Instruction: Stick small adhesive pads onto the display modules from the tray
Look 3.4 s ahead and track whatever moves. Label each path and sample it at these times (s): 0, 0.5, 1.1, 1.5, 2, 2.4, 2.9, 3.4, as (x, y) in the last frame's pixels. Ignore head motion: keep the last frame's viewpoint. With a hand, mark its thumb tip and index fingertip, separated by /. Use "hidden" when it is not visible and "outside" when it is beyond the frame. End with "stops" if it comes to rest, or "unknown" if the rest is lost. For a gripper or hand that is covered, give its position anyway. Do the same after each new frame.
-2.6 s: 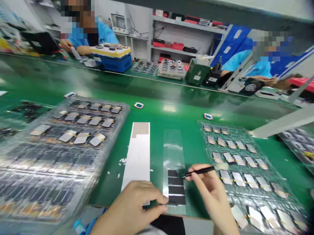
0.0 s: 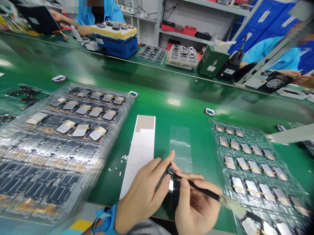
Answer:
black tweezers: (202, 191) (201, 189) (202, 193) (202, 195) (204, 198) (201, 198) (202, 195) (216, 193)
left hand: (168, 175)/(176, 151) (168, 175)/(176, 152) (167, 173)/(176, 153) (168, 173)/(176, 152) (168, 172)/(178, 154) (167, 173)/(177, 154) (167, 173)/(177, 155) (167, 173)/(177, 166)
right hand: (187, 179)/(196, 185) (185, 178)/(194, 183) (185, 180)/(196, 187) (182, 181)/(193, 187) (186, 184)/(200, 191) (181, 184)/(193, 190) (183, 182)/(195, 189) (203, 184)/(207, 185)

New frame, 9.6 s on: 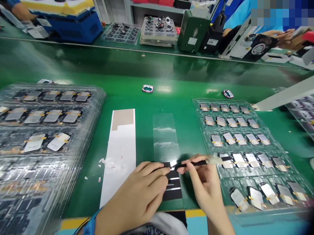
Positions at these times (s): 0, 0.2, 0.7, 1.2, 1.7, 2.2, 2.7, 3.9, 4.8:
black tweezers: (195, 164) (195, 164) (195, 163) (207, 162) (191, 183) (183, 186) (175, 184) (173, 182) (173, 180)
display module: hidden hidden hidden (168, 177) (149, 170) (144, 166) (142, 165) (143, 163) (143, 162)
left hand: (164, 186)/(171, 186) (165, 186)/(171, 186) (165, 186)/(171, 185) (161, 183)/(167, 187) (149, 173)/(152, 173) (147, 166)/(157, 159) (145, 169)/(150, 141) (145, 168)/(150, 141) (142, 166)/(150, 141)
right hand: (188, 164)/(191, 161) (187, 163)/(191, 160) (188, 163)/(192, 160) (201, 160)/(205, 158) (180, 176)/(187, 180) (172, 176)/(182, 184) (163, 174)/(173, 180) (161, 172)/(171, 177) (160, 171)/(170, 175)

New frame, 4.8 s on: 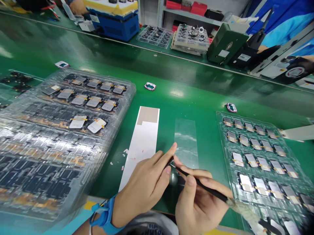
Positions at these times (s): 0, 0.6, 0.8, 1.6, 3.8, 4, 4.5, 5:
black tweezers: (206, 189) (204, 190) (204, 190) (204, 191) hidden (232, 183) (215, 173) (215, 173)
display module: (169, 163) (168, 163) (168, 162) (167, 164) hidden (56, 190) stops
display module: (78, 122) (78, 122) (78, 122) (78, 122) (114, 182) (166, 197) (191, 191) (190, 190)
left hand: (168, 166)/(179, 144) (168, 168)/(177, 145) (167, 167)/(177, 145) (167, 165)/(177, 146) (101, 178)/(97, 181) (160, 200)/(162, 205) (190, 193)/(193, 192) (188, 192)/(193, 190)
right hand: (190, 176)/(205, 183) (186, 177)/(200, 184) stops

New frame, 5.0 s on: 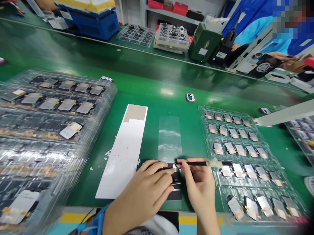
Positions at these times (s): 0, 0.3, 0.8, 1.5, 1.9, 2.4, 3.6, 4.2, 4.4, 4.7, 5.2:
black tweezers: (196, 164) (207, 166) (195, 183) (187, 186) (183, 181) (182, 180) (181, 182) (173, 172) (171, 173) (169, 170) (173, 170)
display module: (174, 183) (172, 178) (153, 171) (152, 161) (151, 158) (151, 159) (152, 158) outside outside outside outside
left hand: (172, 185)/(177, 183) (167, 180)/(168, 185) (156, 169)/(159, 169) (152, 162)/(162, 142) (153, 164)/(160, 140) (151, 163)/(159, 140) (151, 162)/(159, 140) outside outside outside outside
right hand: (183, 164)/(188, 161) (196, 164)/(201, 163) (185, 176)/(193, 179) (172, 175)/(184, 180) (169, 171)/(180, 175) (167, 169)/(180, 174) (163, 170)/(175, 175) (170, 169)/(162, 166) (168, 169)/(162, 167) (167, 173)/(161, 166) (169, 169)/(160, 165)

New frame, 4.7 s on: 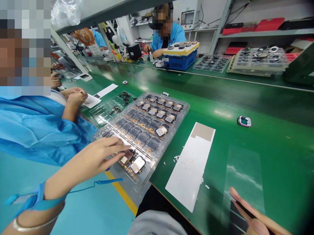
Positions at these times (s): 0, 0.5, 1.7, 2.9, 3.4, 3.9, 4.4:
black tweezers: (250, 215) (255, 219) outside outside outside outside outside
display module: (162, 131) (162, 131) (161, 127) (249, 231) (250, 234) (229, 209) (227, 198)
left hand: (123, 152)/(131, 149) (124, 159)/(129, 158) (161, 131)/(165, 131) (244, 234)/outside (240, 229)/outside (232, 208)/(239, 214) (230, 199)/(247, 182)
right hand: (249, 217)/(236, 203) (249, 214)/(233, 200) (246, 214)/outside (272, 229)/(280, 229) outside outside (271, 233)/outside

